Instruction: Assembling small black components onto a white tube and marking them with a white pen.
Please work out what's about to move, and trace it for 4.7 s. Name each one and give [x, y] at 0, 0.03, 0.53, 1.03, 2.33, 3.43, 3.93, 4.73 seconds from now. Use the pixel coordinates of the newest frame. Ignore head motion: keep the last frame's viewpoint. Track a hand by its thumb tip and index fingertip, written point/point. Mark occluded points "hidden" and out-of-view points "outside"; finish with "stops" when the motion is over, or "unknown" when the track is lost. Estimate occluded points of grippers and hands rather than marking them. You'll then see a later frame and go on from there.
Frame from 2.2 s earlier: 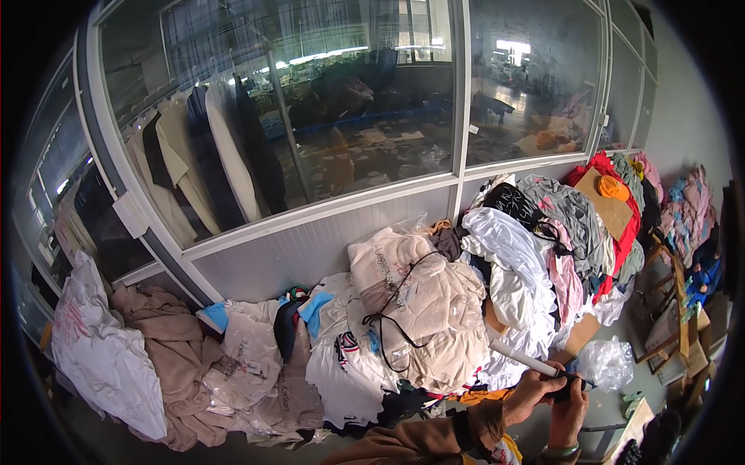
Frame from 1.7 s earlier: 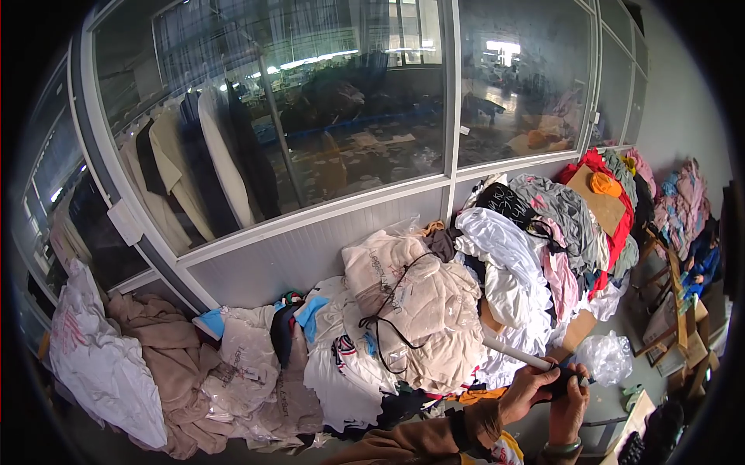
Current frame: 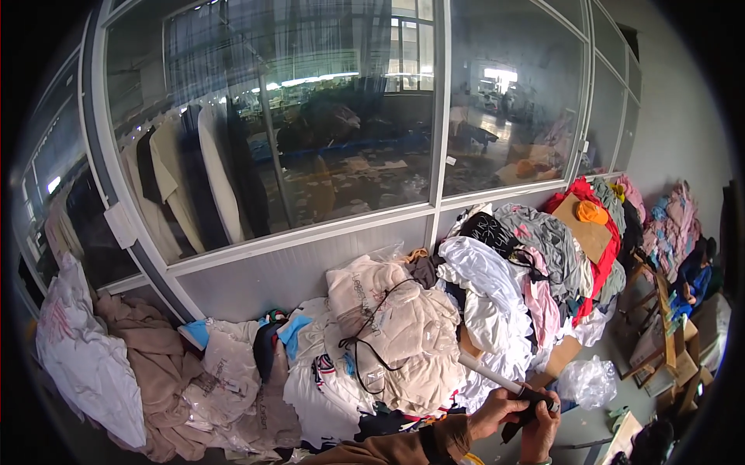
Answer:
white tube: [508, 384] [508, 385] [518, 392] [502, 384] [533, 394] [651, 385] [663, 387] [678, 418]
black fabric strap: [531, 406] [531, 407] [539, 413] [525, 405] [542, 415] [650, 403] [661, 403] hidden
left hand: [530, 399]/[531, 389] [531, 399]/[532, 391] [538, 406]/[540, 400] [528, 396]/[527, 392] [542, 407]/[543, 406] [653, 394]/[651, 396] [662, 397]/[661, 398] unknown
right hand: [548, 402]/[547, 389] [550, 403]/[548, 390] [559, 407]/[558, 398] [541, 399]/[541, 392] [555, 416]/[557, 410] [656, 413]/[658, 412] [667, 406]/[666, 408] unknown

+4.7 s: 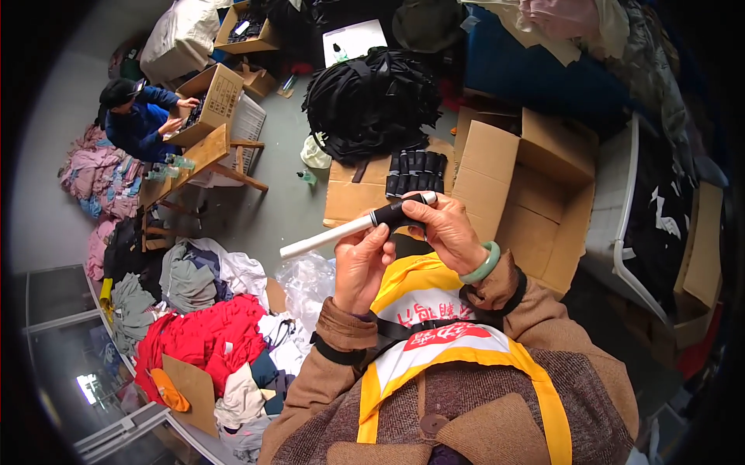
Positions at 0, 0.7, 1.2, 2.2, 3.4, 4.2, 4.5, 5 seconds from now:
white tube: [359, 224] [376, 197] [344, 178] [385, 196] [395, 191] [374, 141] [378, 140] [363, 149]
black fabric strap: [398, 213] [393, 193] [365, 146] [534, 175] [416, 192] hidden hidden hidden
left hand: [381, 229]/[378, 216] [384, 198]/[399, 191] [362, 156]/[374, 144] [387, 228]/[383, 218] [407, 204]/[402, 206] [374, 149]/[371, 150] [375, 150]/[374, 148] [359, 156]/[358, 156]
right hand: [412, 204]/[407, 199] [394, 200]/[396, 183] [392, 137]/[366, 153] [542, 171]/[532, 172] [412, 193]/[414, 190] [418, 215]/[419, 214] [410, 211]/[412, 211] [383, 128]/[378, 132]

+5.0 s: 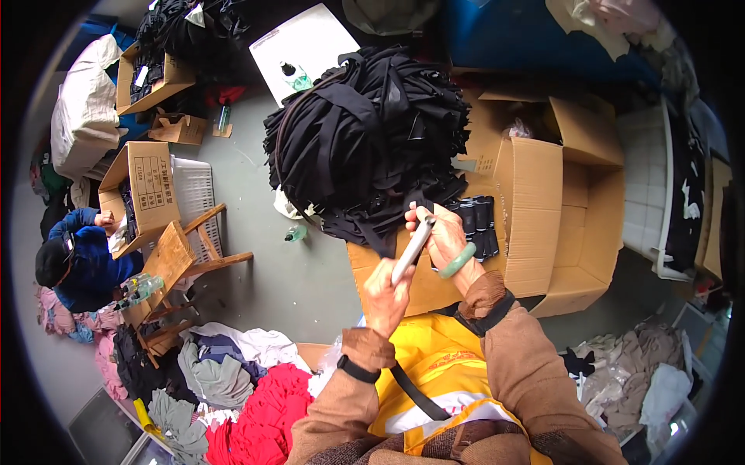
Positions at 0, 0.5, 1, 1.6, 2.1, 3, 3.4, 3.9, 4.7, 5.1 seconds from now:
white tube: [410, 253] [394, 277] [494, 412] [506, 435] [466, 447] [462, 444] [476, 463] [498, 443] outside [501, 464]
black fabric strap: [419, 207] [425, 285] [532, 391] [535, 433] [512, 425] [478, 440] [485, 457] [514, 438] [526, 454] [533, 462]
left hand: [410, 268]/[408, 267] [415, 303]/[409, 297] [537, 409]/[514, 413] [538, 446]/[528, 428] [515, 447]/[491, 445] [448, 461]/[438, 441] outside/[478, 452] [480, 447]/[486, 444] outside outside
right hand: [425, 206]/[413, 208] [428, 301]/[413, 307] [536, 388]/[537, 379] [538, 437]/[550, 413] [530, 412]/[523, 401] [500, 445]/[497, 431] [493, 458]/[501, 438] [529, 447]/[540, 414] [563, 457]/[535, 434] [546, 449]/[550, 430]

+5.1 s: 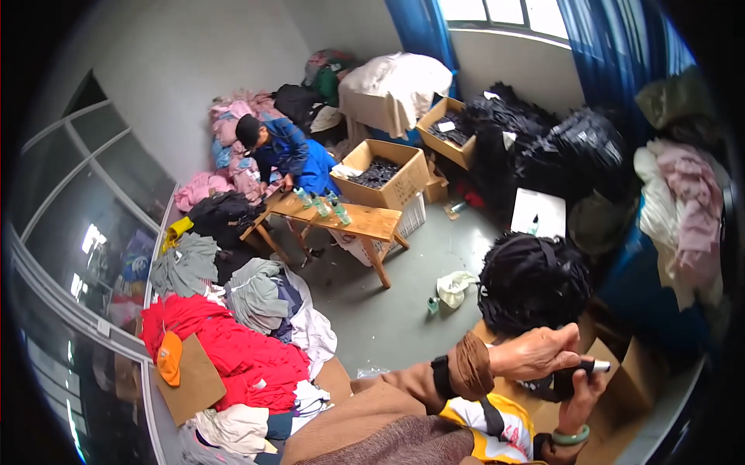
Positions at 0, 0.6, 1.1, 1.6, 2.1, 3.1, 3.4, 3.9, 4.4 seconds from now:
white tube: [556, 366] [541, 348] [543, 376] [526, 357] [535, 352] [557, 376] [558, 370] [573, 359] [569, 351]
black fabric strap: [570, 375] [549, 360] [559, 377] [540, 358] [538, 359] [557, 384] [558, 377] [582, 374] [578, 371]
left hand: [569, 360]/[572, 350] [556, 353]/[566, 343] [557, 380]/[564, 371] [539, 353]/[542, 352] [545, 354]/[547, 353] [561, 383]/[564, 374] [557, 378]/[557, 368] [561, 363]/[562, 353] [581, 362]/[583, 356]
right hand: [578, 371]/[581, 363] [561, 360]/[560, 354] [558, 375]/[562, 368] [543, 357]/[543, 357] [543, 363]/[538, 358] [564, 380]/[559, 374] [567, 377]/[558, 376] [594, 373]/[586, 374] [589, 376]/[589, 369]

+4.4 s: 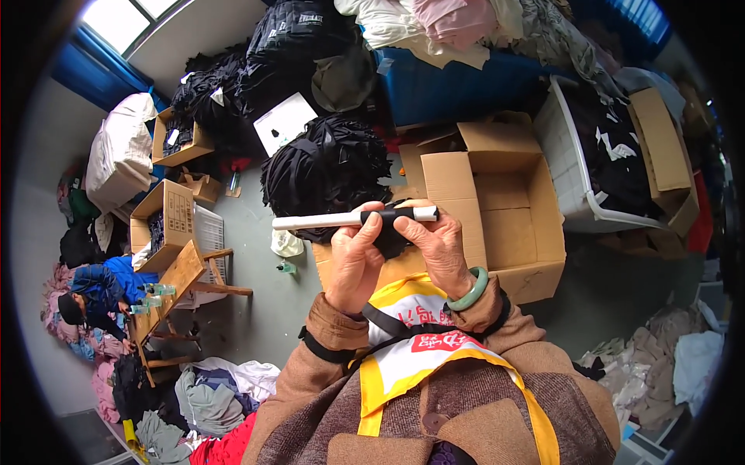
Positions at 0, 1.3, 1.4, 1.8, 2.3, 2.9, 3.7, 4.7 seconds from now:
right hand: [406, 216]/[401, 208] [409, 222]/[406, 207] [410, 222]/[407, 206] [407, 224]/[406, 204] [408, 218]/[409, 196] [437, 195]/[434, 187] [393, 229]/[391, 212] [398, 217]/[395, 204]

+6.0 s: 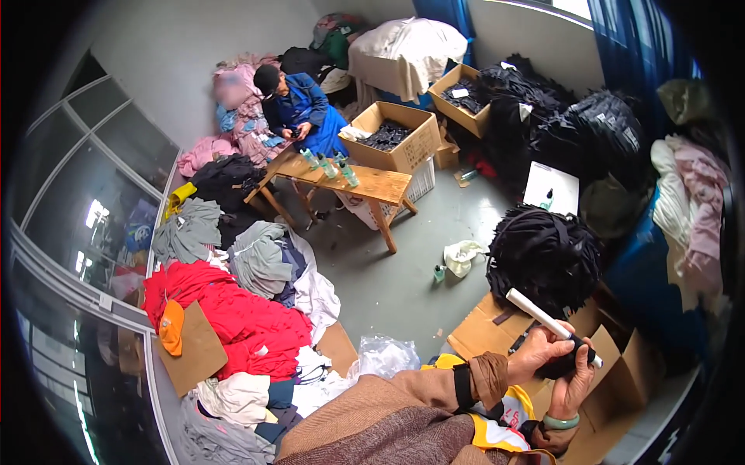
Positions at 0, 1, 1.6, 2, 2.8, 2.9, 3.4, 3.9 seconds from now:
white tube: [556, 327] [533, 305] [535, 309] [530, 300] [516, 296] [516, 305] [521, 300] [537, 312]
black fabric strap: [572, 356] [555, 327] [555, 331] [550, 321] [539, 317] [537, 325] [542, 320] [557, 334]
left hand: [572, 339]/[573, 330] [550, 314]/[548, 306] [550, 330]/[551, 316] [548, 312]/[549, 301] [538, 305]/[537, 297] [539, 310]/[538, 300] [540, 311]/[539, 302] [556, 326]/[555, 316]
right hand: [585, 351]/[585, 340] [567, 324]/[567, 314] [572, 327]/[572, 319] [571, 313]/[573, 303] [556, 315]/[556, 303] [555, 316]/[556, 304] [562, 315]/[561, 304] [572, 334]/[574, 324]

